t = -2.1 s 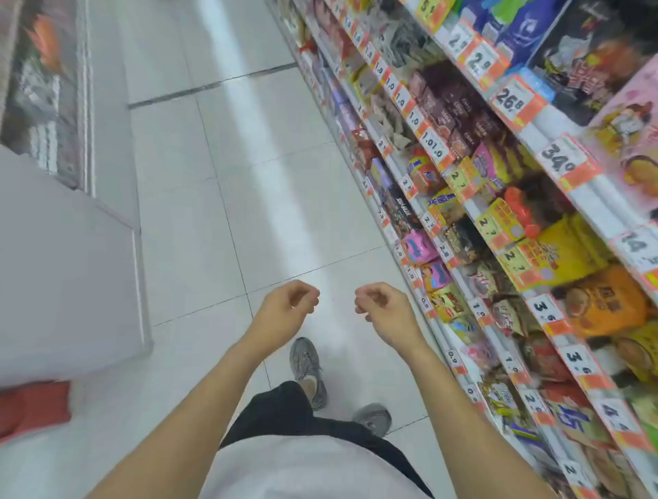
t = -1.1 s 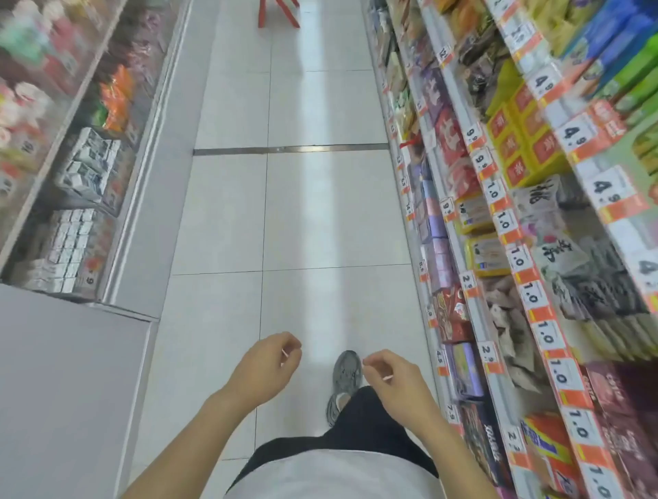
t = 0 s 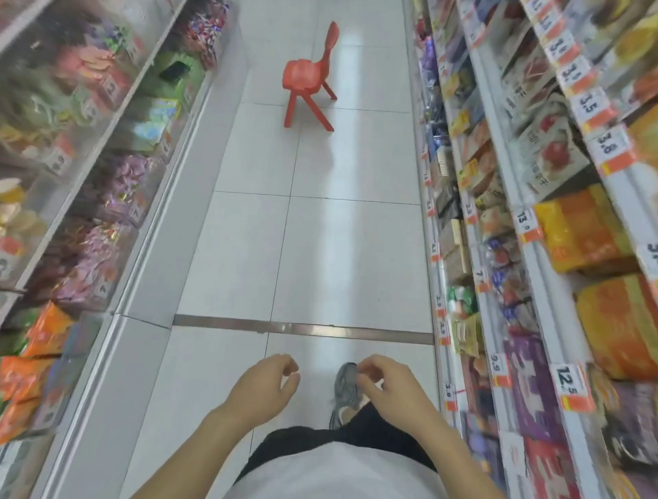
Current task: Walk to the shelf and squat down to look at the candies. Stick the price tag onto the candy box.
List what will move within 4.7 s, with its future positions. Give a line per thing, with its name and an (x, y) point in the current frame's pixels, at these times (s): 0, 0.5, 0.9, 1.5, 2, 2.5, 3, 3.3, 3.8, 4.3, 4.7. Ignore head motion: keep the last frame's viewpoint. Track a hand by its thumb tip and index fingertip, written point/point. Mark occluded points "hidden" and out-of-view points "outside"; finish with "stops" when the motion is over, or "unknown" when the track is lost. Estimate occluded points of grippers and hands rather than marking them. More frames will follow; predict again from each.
left hand: (298, 371)/(299, 372) (294, 145)/(296, 151) (292, 40)/(292, 47) outside outside outside (208, 7)/(198, 9) (213, 28)/(202, 23) (212, 27)/(203, 23) (202, 15)/(202, 14) (211, 18)/(206, 14)
right hand: (359, 377)/(355, 373) (337, 122)/(335, 123) (332, 38)/(330, 40) outside outside outside (212, 0)/(203, 4) (218, 21)/(201, 21) (216, 24)/(207, 23) (206, 8)/(200, 6) (208, 8)/(204, 5)

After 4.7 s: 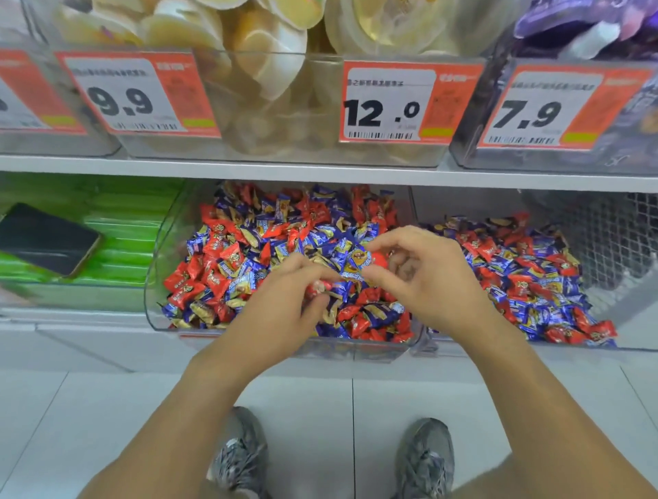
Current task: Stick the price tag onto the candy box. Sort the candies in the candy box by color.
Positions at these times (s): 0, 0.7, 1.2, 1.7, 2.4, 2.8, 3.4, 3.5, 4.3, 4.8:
19.8 price tag: (204, 341) (227, 347) (214, 358) (220, 348) (220, 348) (220, 348) (220, 348) (220, 348) hidden hidden
24.8 price tag: hidden hidden (429, 369) (429, 369) (429, 369) (429, 369) (457, 349) (469, 361) (466, 351) (466, 351)
red wrapped candy: (378, 260) (269, 338) (240, 355) (266, 302) hidden hidden hidden hidden hidden hidden
blue wrapped candy: hidden hidden hidden hidden hidden (368, 267) (517, 353) (517, 351) (536, 278) hidden
left hand: (330, 291)/(343, 270) (213, 325)/(211, 351) (199, 349)/(209, 353) (176, 350)/(153, 335) (262, 297)/(263, 266) (328, 319)/(327, 320) (447, 341)/(411, 347) (448, 346)/(425, 354) (499, 312)/(497, 300) (491, 307)/(490, 280)
right hand: (363, 271)/(366, 253) (266, 359)/(270, 354) (239, 363)/(236, 347) (266, 307)/(262, 294) (277, 331)/(287, 308) (374, 263)/(378, 263) (503, 363)/(511, 346) (504, 359)/(509, 342) (553, 289)/(527, 276) (519, 314)/(524, 268)

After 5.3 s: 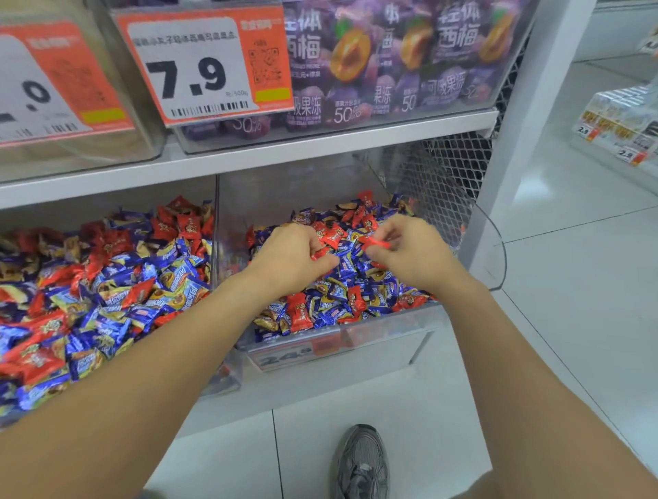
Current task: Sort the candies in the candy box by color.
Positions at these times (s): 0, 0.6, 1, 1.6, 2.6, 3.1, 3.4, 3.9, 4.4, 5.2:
handful of red candies: (322, 250) (310, 269) (305, 291) (296, 246) (130, 252) outside outside hidden hidden hidden
handful of red candies: (376, 244) (383, 228) (389, 239) (404, 237) (185, 265) (54, 233) (11, 252) hidden hidden hidden
left hand: (336, 255)/(313, 258) (321, 296)/(287, 293) (311, 312)/(305, 292) (303, 255)/(305, 256) (140, 260)/(146, 241) outside outside (295, 286)/(309, 274) (292, 311)/(303, 280) (353, 320)/(356, 318)
right hand: (370, 248)/(376, 244) (370, 228)/(381, 240) (371, 264)/(379, 240) (388, 243)/(388, 232) (196, 272)/(182, 259) (30, 234)/(39, 235) (9, 256)/(21, 248) (314, 266)/(304, 269) (337, 309)/(357, 281) (377, 258)/(380, 271)

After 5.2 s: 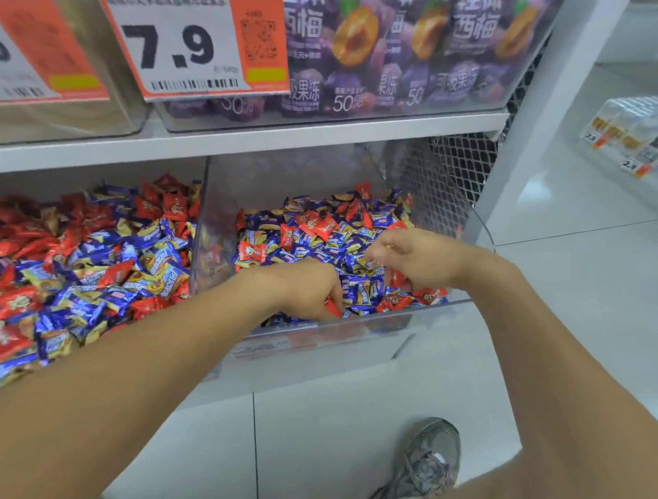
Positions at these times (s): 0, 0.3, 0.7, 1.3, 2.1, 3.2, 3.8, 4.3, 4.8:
handful of red candies: (332, 307) (331, 284) (341, 282) (351, 289) (293, 263) (350, 282) (345, 276) (251, 236) (21, 214)
handful of red candies: hidden hidden (390, 300) (385, 300) (386, 265) (397, 292) (394, 282) (287, 224) (105, 193)
left hand: (339, 317)/(342, 315) (347, 303)/(336, 295) (347, 291)/(365, 298) (361, 288)/(357, 288) (314, 265)/(309, 257) (352, 280)/(352, 278) (349, 271)/(349, 272) (273, 220)/(279, 209) (33, 210)/(24, 198)
right hand: (369, 257)/(370, 270) (372, 310)/(400, 293) (397, 309)/(399, 302) (388, 311)/(391, 304) (387, 287)/(387, 264) (392, 310)/(397, 295) (386, 295)/(394, 280) (271, 235)/(289, 233) (113, 210)/(107, 188)

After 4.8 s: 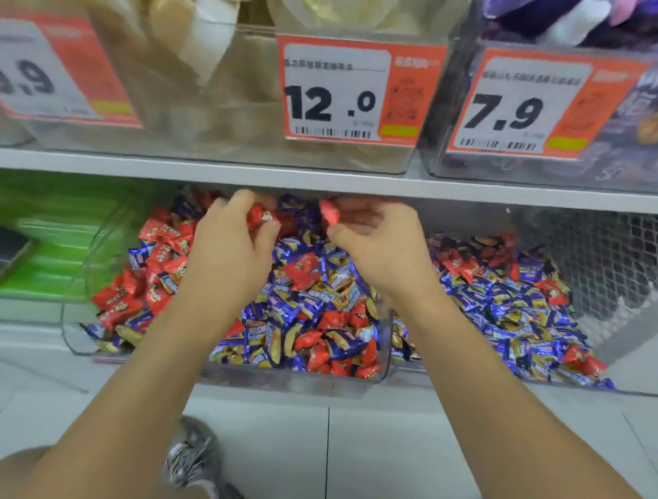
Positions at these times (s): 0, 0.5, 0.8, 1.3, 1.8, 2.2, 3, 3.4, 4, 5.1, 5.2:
handful of red candies: hidden hidden hidden hidden (413, 284) (436, 265) (450, 254) (303, 228) (276, 243) hidden hidden
handful of red candies: hidden hidden (463, 267) (478, 261) (497, 271) (475, 255) (463, 259) (396, 257) (315, 228) hidden hidden
handful of red candies: hidden hidden hidden hidden hidden hidden hidden hidden hidden (538, 240) (558, 256)
left hand: (274, 217)/(262, 205) (404, 273)/(404, 247) (402, 299)/(416, 263) (434, 304)/(432, 271) (420, 295)/(418, 277) (442, 279)/(433, 259) (459, 254)/(464, 254) (309, 222)/(300, 228) (285, 233)/(281, 225) (459, 260)/(453, 247) (499, 273)/(487, 278)
right hand: (332, 228)/(334, 209) (442, 265)/(440, 253) (446, 277)/(448, 249) (479, 271)/(477, 239) (483, 279)/(490, 272) (476, 261)/(475, 247) (465, 269)/(463, 253) (400, 265)/(386, 240) (313, 249)/(320, 217) (506, 243)/(516, 249) (533, 256)/(536, 253)

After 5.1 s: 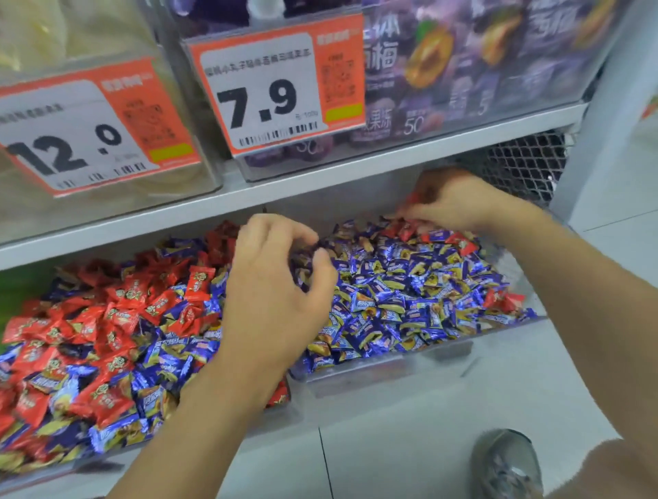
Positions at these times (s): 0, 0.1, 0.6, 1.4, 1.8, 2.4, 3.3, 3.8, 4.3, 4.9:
handful of red candies: hidden hidden (406, 228) (381, 232) (382, 232) (389, 215) (110, 275) hidden hidden hidden
handful of red candies: (414, 202) (437, 210) (422, 219) (438, 195) (421, 200) (426, 214) (153, 295) (195, 283) stops
small bunch of red candies: hidden hidden hidden (502, 298) (502, 298) (502, 298) (502, 298) (502, 298) (502, 298) (487, 293)
left hand: (319, 253)/(313, 241) (370, 250)/(363, 258) (417, 238)/(412, 215) (380, 240)/(375, 233) (382, 240)/(377, 236) (398, 223)/(389, 212) (121, 284)/(115, 267) (291, 316)/(299, 293) (410, 317)/(399, 326) (415, 315)/(388, 349)
right hand: (394, 213)/(408, 215) (425, 216)/(428, 212) (429, 226)/(436, 221) (425, 202)/(427, 208) (409, 206)/(423, 218) (417, 218)/(423, 221) (146, 307)/(121, 262) (329, 277)/(313, 272) (475, 298)/(444, 225) (488, 309)/(497, 286)

